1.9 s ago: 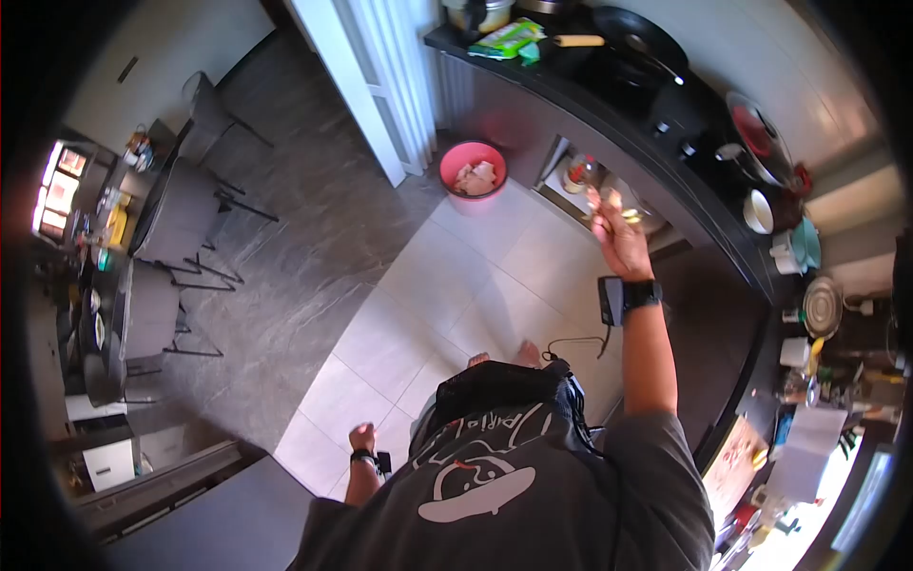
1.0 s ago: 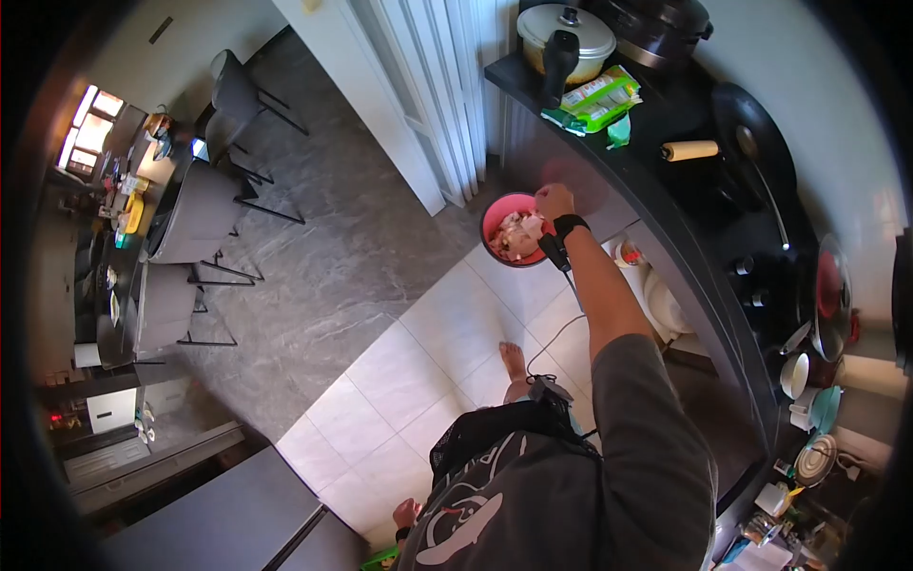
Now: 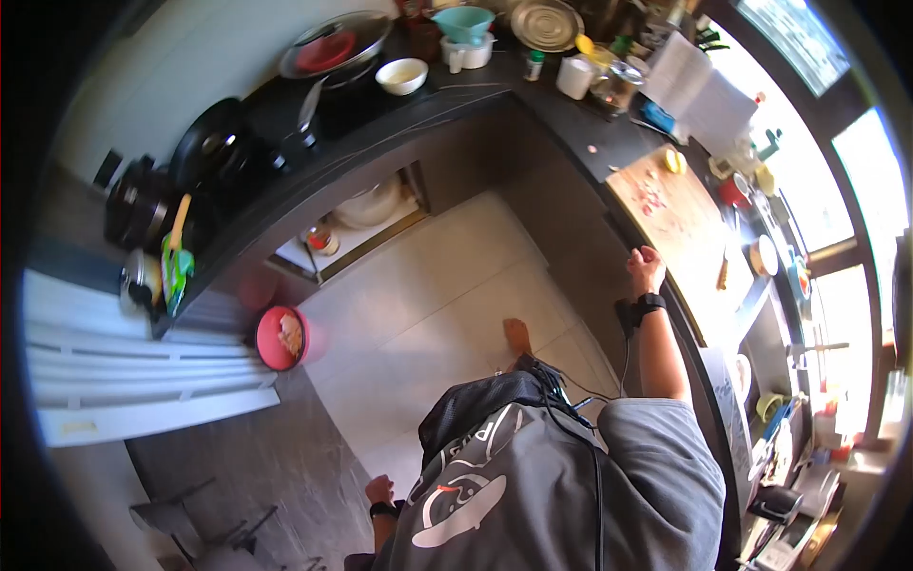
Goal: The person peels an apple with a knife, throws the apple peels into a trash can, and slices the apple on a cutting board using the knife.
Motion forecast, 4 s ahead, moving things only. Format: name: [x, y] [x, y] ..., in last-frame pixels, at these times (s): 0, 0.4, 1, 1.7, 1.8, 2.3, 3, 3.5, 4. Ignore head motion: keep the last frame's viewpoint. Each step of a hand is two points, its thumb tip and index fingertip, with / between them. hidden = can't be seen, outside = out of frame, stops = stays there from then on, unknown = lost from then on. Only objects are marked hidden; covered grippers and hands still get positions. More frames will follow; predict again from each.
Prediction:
left hand: [386, 475]/[389, 478] [456, 293]/[452, 292] [591, 164]/[586, 148] [612, 164]/[612, 165] [611, 162]/[611, 164] [646, 206]/[647, 181] [637, 186]/[637, 170] [607, 206]/[606, 197] [557, 226]/[554, 221]
right hand: [630, 247]/[637, 246] [662, 206]/[668, 201] [643, 185]/[641, 183] [655, 210]/[661, 192] [654, 216]/[661, 198] [650, 214]/[660, 198] [645, 196]/[646, 191] [664, 171]/[675, 157] [673, 166]/[675, 161]

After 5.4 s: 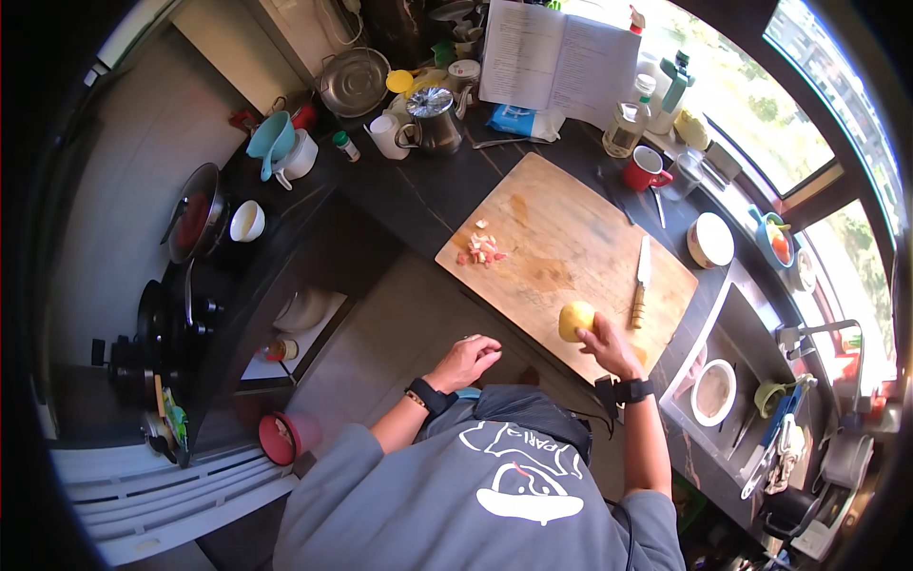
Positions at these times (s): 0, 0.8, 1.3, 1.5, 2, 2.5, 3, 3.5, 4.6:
peeled yellow apple: [576, 321] [588, 322] [584, 312] [582, 302] [517, 284] [470, 293] [481, 293] [504, 295] [576, 299]
left hand: [497, 355]/[496, 346] [584, 320]/[582, 312] [586, 318]/[586, 294] [586, 305]/[585, 283] [518, 282]/[516, 265] [469, 294]/[467, 278] [483, 293]/[479, 275] [506, 296]/[503, 276] [585, 306]/[574, 280]
right hand: [576, 328]/[578, 325] [584, 340]/[603, 308] [584, 329]/[602, 301] [586, 323]/[602, 297] [564, 259]/[560, 268] [489, 253]/[486, 244] [494, 255]/[493, 240] [616, 276]/[625, 261] [637, 304]/[647, 282]

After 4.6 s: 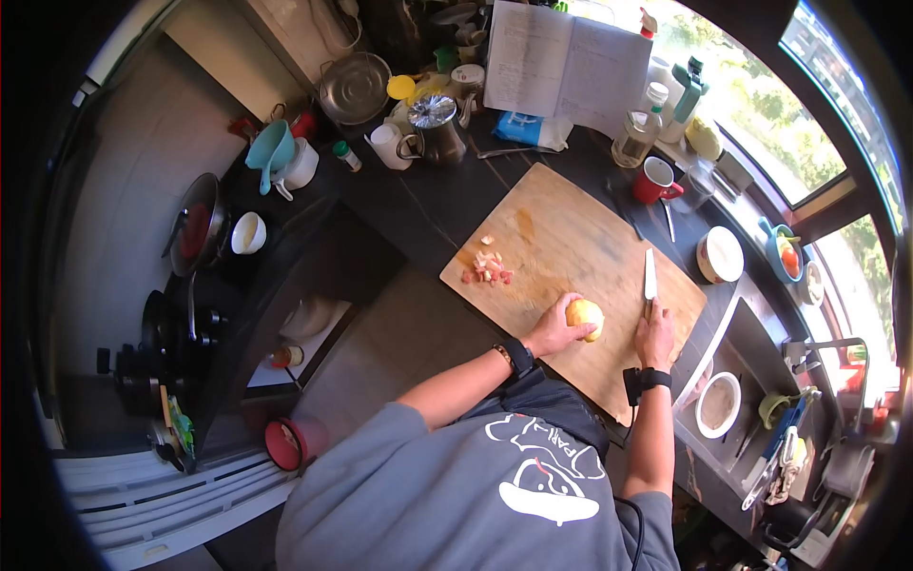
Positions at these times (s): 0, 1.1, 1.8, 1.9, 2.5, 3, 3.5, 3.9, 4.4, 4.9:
peeled yellow apple: [583, 320] [590, 318] [597, 324] stops
knife with wooden handle: [649, 295] [630, 325] [637, 345] [637, 349] [645, 345] [648, 353] [637, 356] [636, 356] [624, 356] [633, 363]
left hand: [592, 327]/[581, 299] [593, 326]/[583, 297] [589, 343]/[602, 326] [589, 343]/[603, 326] [590, 339]/[597, 309] [591, 341]/[603, 322] stops
right hand: [645, 322]/[655, 300] [618, 342]/[629, 330] [619, 357]/[623, 345] [618, 360]/[622, 347] [622, 360]/[626, 350] [630, 369]/[636, 350] [613, 374]/[619, 352] [613, 371]/[619, 377] stops

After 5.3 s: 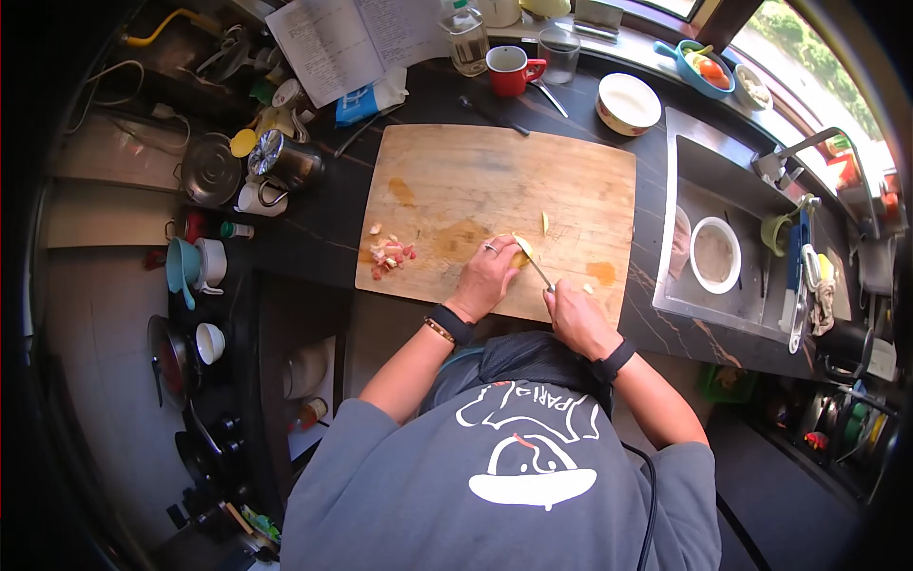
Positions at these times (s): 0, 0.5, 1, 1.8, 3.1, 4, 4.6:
knife with wooden handle: [545, 280] [545, 284] [555, 280] [535, 274] [526, 269] [540, 290] [523, 269]
right hand: [546, 295]/[561, 298] [549, 303]/[563, 302] [558, 299]/[573, 300] [538, 290]/[550, 290] [527, 286]/[542, 287] [541, 308]/[556, 307] [520, 284]/[535, 284]

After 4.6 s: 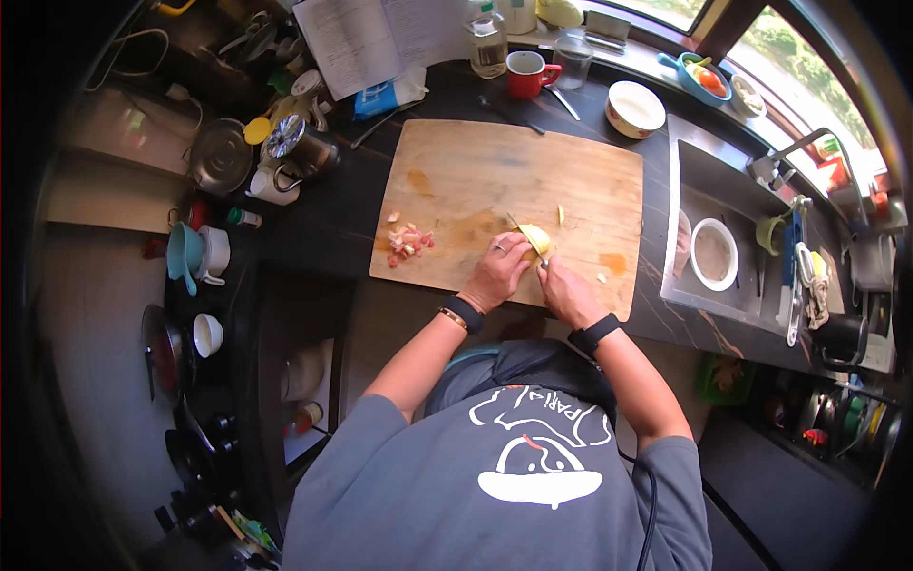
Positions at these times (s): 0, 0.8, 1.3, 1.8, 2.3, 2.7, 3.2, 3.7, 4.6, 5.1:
knife with wooden handle: [541, 257] [537, 255] [566, 292] [556, 275] [554, 273] [548, 268] [541, 260] [568, 291] [542, 262] [544, 267]
right hand: [539, 271]/[552, 272] [538, 272]/[551, 270] [574, 314]/[587, 313] [560, 293]/[575, 294] [560, 291]/[575, 295] [549, 283]/[565, 286] [544, 277]/[557, 277] [577, 311]/[589, 312] [547, 280]/[563, 283] [547, 283]/[561, 284]

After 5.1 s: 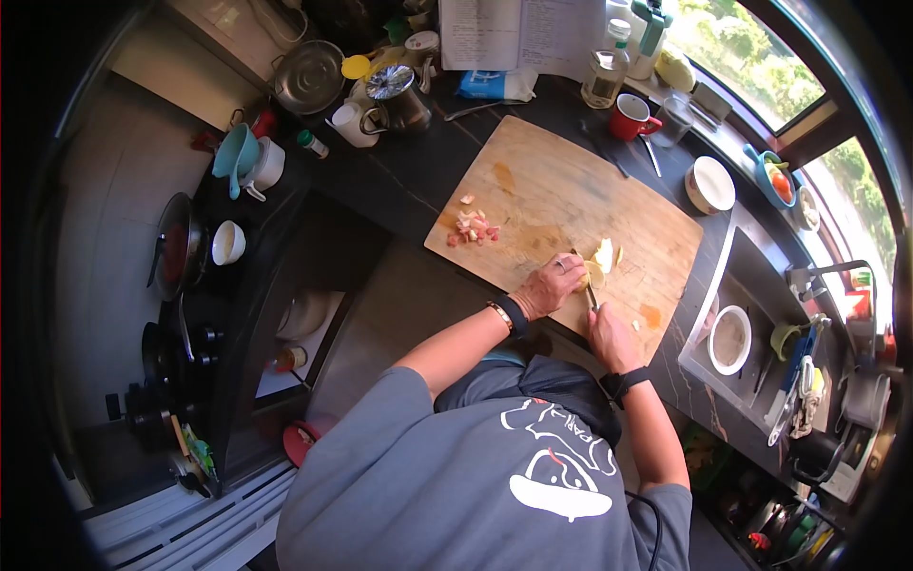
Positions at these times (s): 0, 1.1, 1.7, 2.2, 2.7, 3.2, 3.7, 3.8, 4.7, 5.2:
knife with wooden handle: [592, 297] [592, 292] [600, 322] [601, 311] [595, 298] [587, 290] [603, 336] [607, 343] [606, 321] [600, 313]
left hand: [578, 283]/[585, 271] [579, 284]/[584, 272] [578, 283]/[582, 273] [576, 282]/[580, 273] [577, 281]/[582, 271] [579, 283]/[583, 276] [582, 296]/[587, 289] stops
right hand: [590, 313]/[601, 318] [591, 309]/[603, 317] [601, 339]/[611, 343] [601, 327]/[612, 332] [594, 314]/[606, 322] [584, 305]/[595, 313] [603, 354]/[613, 358] [608, 362]/[619, 366] [606, 336]/[618, 340] [599, 327]/[610, 333]

